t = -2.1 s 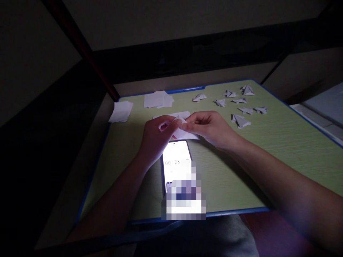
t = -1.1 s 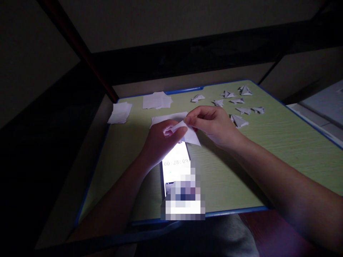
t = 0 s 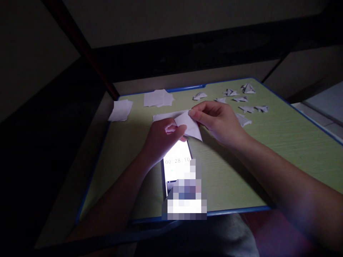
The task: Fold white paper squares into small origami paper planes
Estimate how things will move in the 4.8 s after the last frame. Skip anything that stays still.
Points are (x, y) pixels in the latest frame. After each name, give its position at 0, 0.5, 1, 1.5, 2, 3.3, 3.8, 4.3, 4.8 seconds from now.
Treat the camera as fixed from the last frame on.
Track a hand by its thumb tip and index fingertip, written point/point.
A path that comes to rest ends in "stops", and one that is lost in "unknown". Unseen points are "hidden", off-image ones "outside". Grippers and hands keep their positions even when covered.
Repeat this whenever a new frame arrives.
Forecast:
partly folded white paper square: (188, 126) (188, 124) (185, 122) (184, 123) (183, 133) (170, 121) (171, 122) stops
left hand: (187, 128)/(185, 133) (186, 125)/(184, 131) (182, 121)/(178, 133) (182, 118)/(180, 124) (179, 120)/(181, 123) (161, 107)/(162, 112) (162, 107)/(164, 114) stops
right hand: (186, 112)/(192, 117) (184, 115)/(192, 121) (182, 118)/(189, 125) (180, 122)/(188, 125) (178, 133)/(184, 133) (191, 181)/(188, 150) (190, 182)/(186, 152) stops

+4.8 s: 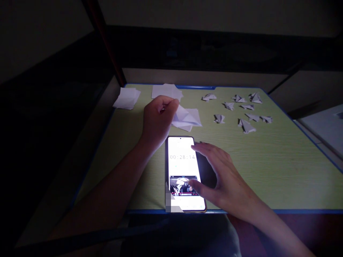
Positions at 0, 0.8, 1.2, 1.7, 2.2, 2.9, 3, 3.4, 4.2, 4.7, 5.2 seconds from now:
partly folded white paper square: (183, 117) (183, 117) (183, 118) (185, 119) (188, 124) (187, 126) (187, 127) (187, 127) (191, 129) stops
left hand: (177, 101)/(178, 109) (178, 102)/(178, 110) (177, 102)/(178, 110) (179, 104)/(180, 111) (187, 108)/(185, 115) (189, 110)/(186, 117) (189, 109)/(186, 116) (189, 110)/(186, 116) (189, 115)/(189, 119) (192, 115)/(191, 120) (193, 111)/(189, 119)
right hand: (190, 180)/(192, 150) (192, 180)/(191, 150) (189, 181)/(191, 149) (214, 150)/(213, 137) (187, 115)/(194, 120) (186, 123)/(193, 126) (186, 123)/(193, 126) (187, 123)/(193, 127) (191, 121)/(195, 124) (189, 121)/(195, 126) (190, 124)/(195, 127)

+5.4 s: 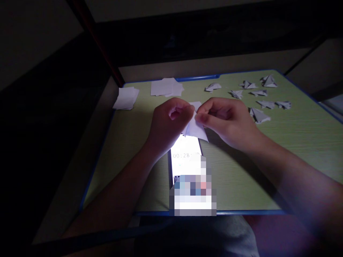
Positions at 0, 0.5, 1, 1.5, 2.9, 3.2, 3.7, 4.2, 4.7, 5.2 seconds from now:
partly folded white paper square: (194, 127) (194, 129) (189, 129) (189, 124) (192, 119) stops
left hand: (194, 108)/(191, 115) (196, 110)/(193, 117) (190, 110)/(188, 116) (186, 109)/(187, 117) (193, 103)/(189, 111) (193, 108)/(188, 116) (190, 110)/(188, 116) (188, 109)/(186, 117) (192, 111)/(190, 118) (190, 111)/(189, 118)

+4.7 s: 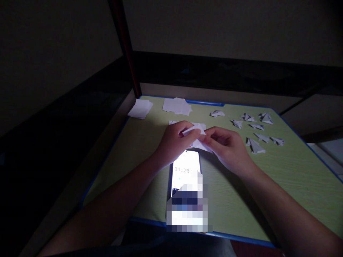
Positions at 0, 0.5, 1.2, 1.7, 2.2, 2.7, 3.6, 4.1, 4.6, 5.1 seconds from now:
partly folded white paper square: (197, 138) (196, 137) (195, 135) (197, 135) (200, 130) (202, 130) (203, 127) (203, 125) (205, 126) (208, 134)
left hand: (198, 132)/(195, 137) (197, 132)/(195, 137) (197, 131)/(193, 139) (199, 132)/(196, 138) (201, 132)/(195, 139) (204, 131)/(196, 138) (201, 132)/(198, 139) (200, 131)/(195, 139) (202, 136)/(196, 142) (203, 141)/(198, 145)
right hand: (195, 140)/(200, 143) (195, 142)/(199, 143) (194, 140)/(199, 145) (194, 139)/(202, 147) (201, 132)/(207, 141) (199, 136)/(206, 143) (201, 136)/(206, 140) (202, 133)/(204, 137) (203, 133)/(207, 138) (207, 128)/(212, 133)

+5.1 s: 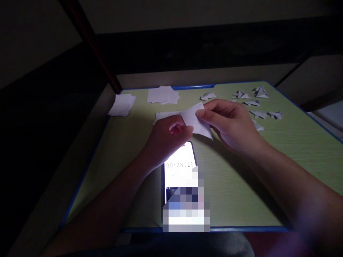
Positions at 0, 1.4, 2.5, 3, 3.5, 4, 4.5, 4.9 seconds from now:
partly folded white paper square: (196, 121) (199, 123) (197, 123) (192, 133) (191, 139) (185, 129) stops
left hand: (192, 131)/(187, 136) (194, 132)/(190, 139) (193, 133)/(189, 137) (187, 119)/(188, 122) (188, 122)/(187, 126) (184, 113)/(182, 120) (183, 116)/(181, 122) (185, 116)/(183, 123)
right hand: (194, 114)/(201, 119) (200, 108)/(203, 112) (196, 111)/(200, 117) (182, 126)/(192, 132) (183, 132)/(187, 135) (182, 134)/(189, 136) stops

